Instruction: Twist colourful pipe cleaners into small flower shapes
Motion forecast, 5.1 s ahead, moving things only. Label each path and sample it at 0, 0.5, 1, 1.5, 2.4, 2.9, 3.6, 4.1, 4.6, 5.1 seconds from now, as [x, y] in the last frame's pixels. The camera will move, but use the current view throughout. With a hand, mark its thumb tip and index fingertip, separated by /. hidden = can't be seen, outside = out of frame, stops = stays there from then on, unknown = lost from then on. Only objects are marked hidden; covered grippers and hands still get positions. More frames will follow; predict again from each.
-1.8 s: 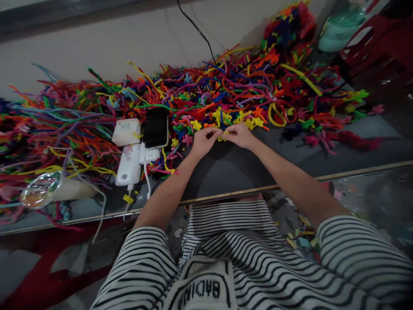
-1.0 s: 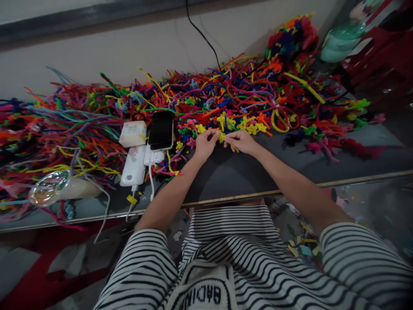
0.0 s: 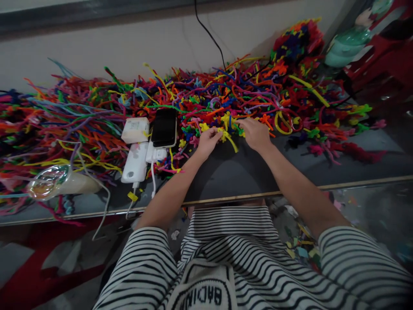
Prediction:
yellow pipe cleaner flower: [225, 136] [224, 133] [232, 142] [231, 138] [227, 136] [229, 134] [226, 142] stops
left hand: [223, 130]/[220, 136] [220, 131]/[221, 131] [235, 144]/[232, 142] [234, 141]/[231, 130] [225, 135]/[225, 132] [225, 130]/[225, 133] [227, 141]/[225, 144] [226, 136]/[225, 140] [229, 139]/[225, 143] [229, 138]/[225, 145]
right hand: [241, 127]/[233, 124] [230, 137]/[228, 134] [238, 127]/[233, 129] [231, 133]/[229, 137] [230, 139]/[227, 143] [228, 134]/[233, 141] [224, 144]/[232, 148] [226, 140]/[235, 144] stops

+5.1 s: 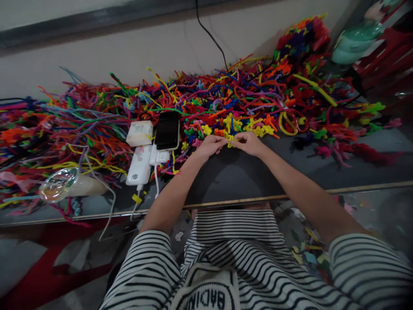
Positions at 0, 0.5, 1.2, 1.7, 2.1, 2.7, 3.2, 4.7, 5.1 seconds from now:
left hand: [232, 140]/[228, 146] [227, 134]/[228, 135] [229, 140]/[227, 144] [232, 139]/[229, 143] [229, 136]/[228, 136] [230, 138]/[229, 140] [233, 136]/[228, 140] [233, 138]/[228, 144] [233, 137]/[229, 143]

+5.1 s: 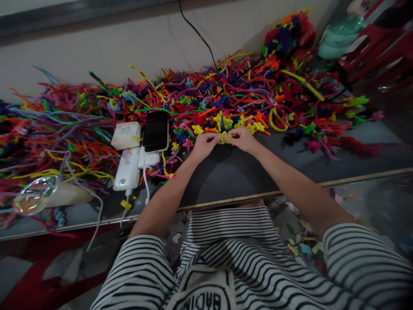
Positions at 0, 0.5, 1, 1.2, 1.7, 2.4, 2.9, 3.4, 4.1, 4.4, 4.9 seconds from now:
yellow pipe cleaner flower: [223, 137] [224, 137] [223, 135] [222, 133] [221, 134] [222, 137] [224, 139] [226, 142] [223, 147] [222, 146] [224, 132]
left hand: [223, 136]/[221, 143] [223, 134]/[221, 140] [223, 134]/[222, 137] [220, 132]/[220, 134] [219, 133]/[220, 135] [222, 133]/[219, 141] [224, 137]/[222, 140] [218, 128]/[234, 145] [215, 126]/[244, 143] [219, 124]/[238, 141] [217, 131]/[220, 126]
right hand: [220, 139]/[228, 143] [222, 137]/[229, 142] [220, 134]/[228, 142] [220, 133]/[227, 141] [220, 135]/[224, 144] [223, 134]/[228, 143] [224, 132]/[224, 136] [225, 140]/[223, 140] [222, 141]/[222, 144] [220, 140]/[224, 142] [232, 122]/[235, 133]

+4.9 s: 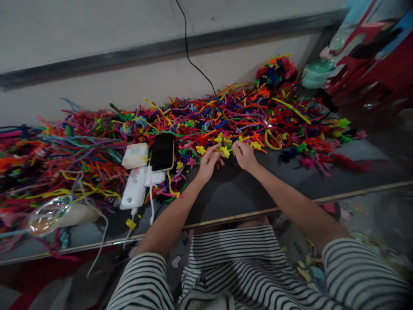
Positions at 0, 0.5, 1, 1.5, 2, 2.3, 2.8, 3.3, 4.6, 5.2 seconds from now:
left hand: [218, 151]/[221, 146] [128, 124]/[109, 112] [228, 158]/[225, 154] [221, 149]/[217, 149] [225, 155]/[221, 156] [224, 155]/[222, 157] [227, 156]/[223, 159] [224, 151]/[221, 152] [225, 149]/[221, 156] [226, 150]/[223, 152]
right hand: [232, 143]/[235, 152] [232, 143]/[231, 151] [227, 151]/[230, 156] [229, 147]/[228, 143] [223, 154]/[224, 155] [223, 156]/[224, 156] [222, 158]/[226, 157] [222, 154]/[225, 154] [223, 150]/[223, 153] [225, 154]/[227, 155]

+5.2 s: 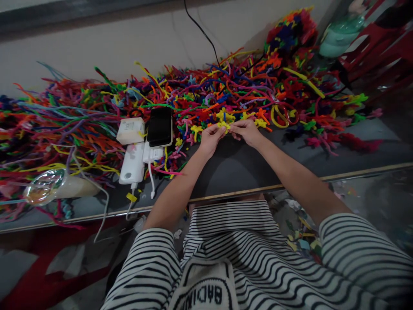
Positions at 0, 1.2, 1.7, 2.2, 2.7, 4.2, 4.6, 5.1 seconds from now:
left hand: [229, 125]/[225, 128] [232, 131]/[228, 136] [232, 134]/[228, 138] [227, 129]/[225, 128] [226, 128]/[223, 128] [229, 134]/[227, 136] [225, 131]/[224, 132] [226, 130]/[225, 130]

